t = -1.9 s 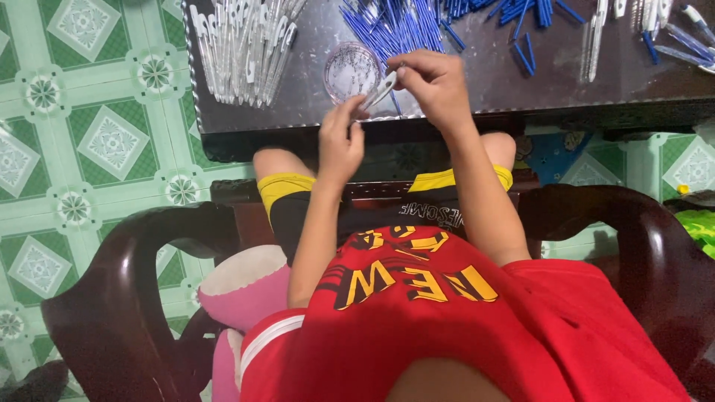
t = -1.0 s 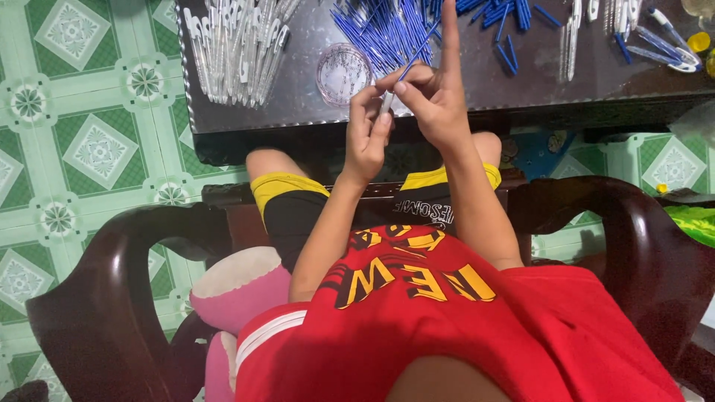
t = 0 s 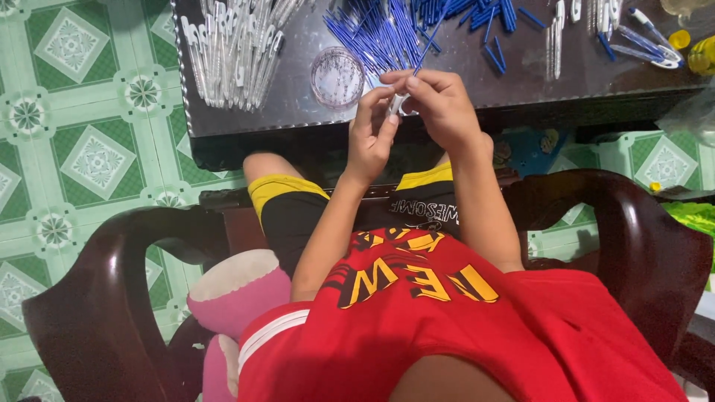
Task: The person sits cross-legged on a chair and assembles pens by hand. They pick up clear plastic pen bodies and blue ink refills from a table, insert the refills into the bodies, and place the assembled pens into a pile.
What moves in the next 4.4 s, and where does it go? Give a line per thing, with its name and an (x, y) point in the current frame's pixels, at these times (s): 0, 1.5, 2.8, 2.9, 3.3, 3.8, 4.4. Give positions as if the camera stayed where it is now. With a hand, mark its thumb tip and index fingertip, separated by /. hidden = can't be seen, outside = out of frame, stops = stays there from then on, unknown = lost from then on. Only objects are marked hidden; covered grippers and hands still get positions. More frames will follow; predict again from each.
clear pen body with white clip: (394, 106) (401, 113) (413, 118) (409, 118) (400, 110) (398, 115) (391, 116)
thin blue ink refill: (428, 47) (453, 73) (431, 98) (426, 93) (416, 87) (414, 93) (408, 90)
blue pen plunger tube: (494, 59) (494, 59) (494, 59) (494, 59) (476, 52) (445, 52) (436, 47)
left hand: (395, 116)/(393, 92) (401, 120)/(406, 95) (411, 124)/(423, 102) (406, 125)/(419, 102) (401, 117)/(411, 97) (397, 121)/(408, 101) (388, 120)/(399, 97)
right hand: (403, 81)/(390, 90) (410, 100)/(398, 105) (474, 75)/(470, 56) (506, 65)/(507, 50) (480, 57)/(485, 62) (437, 60)/(430, 61) (434, 66)/(432, 51)

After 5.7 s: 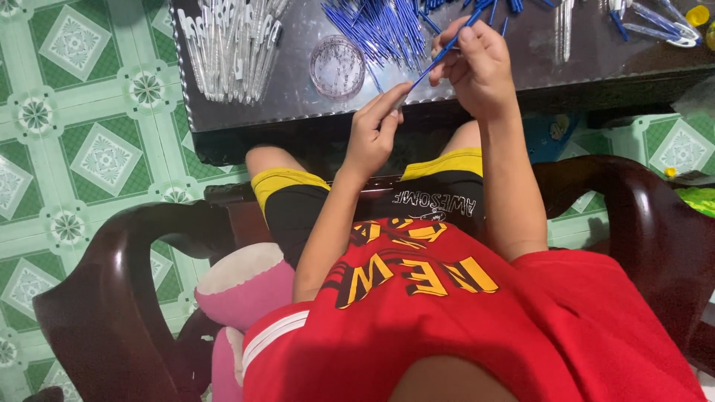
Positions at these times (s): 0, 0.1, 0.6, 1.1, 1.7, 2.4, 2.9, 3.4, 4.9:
clear pen body with white clip: (397, 105) (398, 105) (390, 105) (381, 115) (404, 96) (428, 126) (433, 140) (428, 138) hidden
blue pen plunger tube: (456, 39) (456, 41) hidden hidden (425, 56) (460, 93) (470, 107) (465, 106) hidden
left hand: (396, 111)/(411, 86) (397, 111)/(412, 86) (391, 97)/(388, 84) (382, 108)/(378, 106) (398, 120)/(402, 103) (408, 153)/(421, 138) (410, 164)/(426, 146) (407, 165)/(422, 148) (288, 76)/(272, 63)
right hand: (461, 32)/(445, 38) (458, 35)/(444, 37) (398, 70)/(392, 63) (390, 91)/(378, 83) (430, 60)/(435, 43) (472, 94)/(475, 86) (480, 108)/(485, 97) (476, 108)/(482, 96) outside

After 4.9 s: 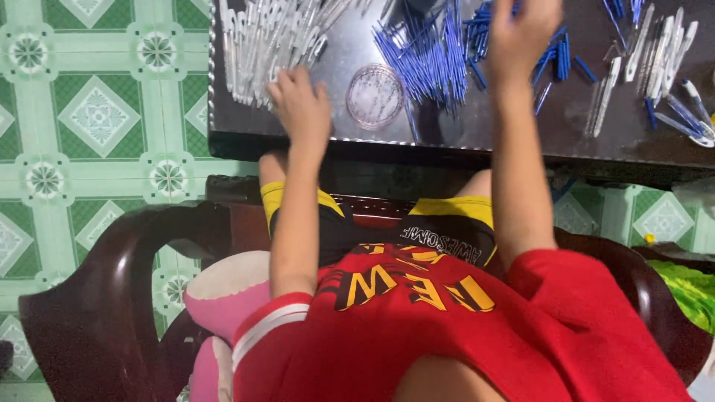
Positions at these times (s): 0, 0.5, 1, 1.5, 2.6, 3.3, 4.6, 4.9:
clear pen body with white clip: (311, 56) (321, 60) (354, 73) (368, 87) (401, 142) (420, 158) (421, 215) (427, 218)
thin blue ink refill: hidden hidden (442, 81) (459, 67) (480, 129) (482, 130) (449, 175) (449, 189)
left hand: (323, 84)/(308, 67) (308, 79)/(305, 69) (365, 88)/(359, 92) (351, 92)/(355, 97) (395, 149)/(406, 138) (420, 159)/(436, 132) (416, 212)/(440, 188) (424, 214)/(442, 192)
right hand: outside (423, 82)/(432, 84) (439, 86)/(432, 78) (457, 66)/(445, 70) (449, 119)/(443, 115) (444, 129)/(442, 127) (475, 179)/(463, 162) (458, 182)/(480, 190)

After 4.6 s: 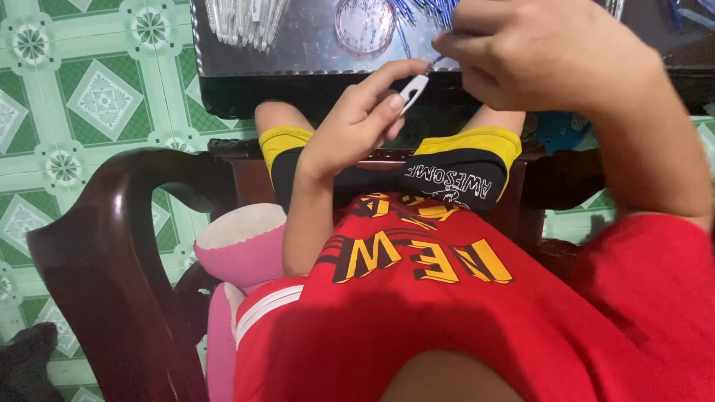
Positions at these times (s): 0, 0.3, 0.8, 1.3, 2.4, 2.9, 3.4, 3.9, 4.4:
clear pen body with white clip: (407, 98) (414, 102) (406, 114) (407, 115) (398, 119) (414, 113) (414, 120) (420, 127) (410, 129)
thin blue ink refill: (437, 60) (437, 73) (448, 71) (445, 74) (415, 93) (438, 86) (439, 92) hidden hidden
blue pen plunger tube: hidden hidden hidden hidden hidden (483, 50) (477, 59) (459, 81) hidden
left hand: (402, 97)/(426, 70) (411, 99)/(429, 77) (404, 108)/(427, 88) (405, 111)/(419, 89) (399, 114)/(416, 89) (412, 111)/(435, 82) (413, 116)/(435, 89) (420, 117)/(425, 104) (418, 110)/(420, 102)
right hand: (466, 60)/(450, 42) (446, 63)/(470, 67) (435, 69)/(466, 50) (428, 77)/(427, 47) (534, 11)/(535, 13) (474, 56)/(473, 51) (469, 68)/(462, 62) (448, 101)/(442, 96) (446, 53)/(438, 60)

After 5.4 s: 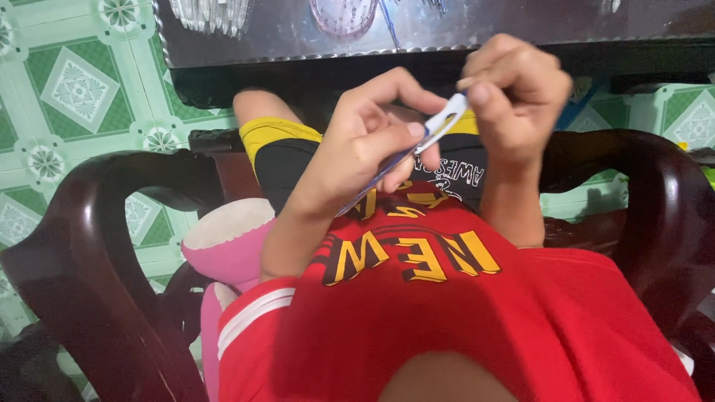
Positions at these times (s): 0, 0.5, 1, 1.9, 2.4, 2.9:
clear pen body with white clip: (418, 143) (456, 144) (455, 137) (457, 127) hidden hidden
blue pen plunger tube: hidden (525, 97) (524, 83) (518, 69) hidden hidden
left hand: (426, 128)/(439, 116) (453, 127)/(488, 108) (452, 123)/(482, 102) (441, 116)/(445, 113) (307, 52)/(312, 44) (342, 10)/outside
right hand: (471, 84)/(472, 91) (547, 84)/(530, 80) (528, 145)/(511, 72) (450, 149)/(473, 93) unknown

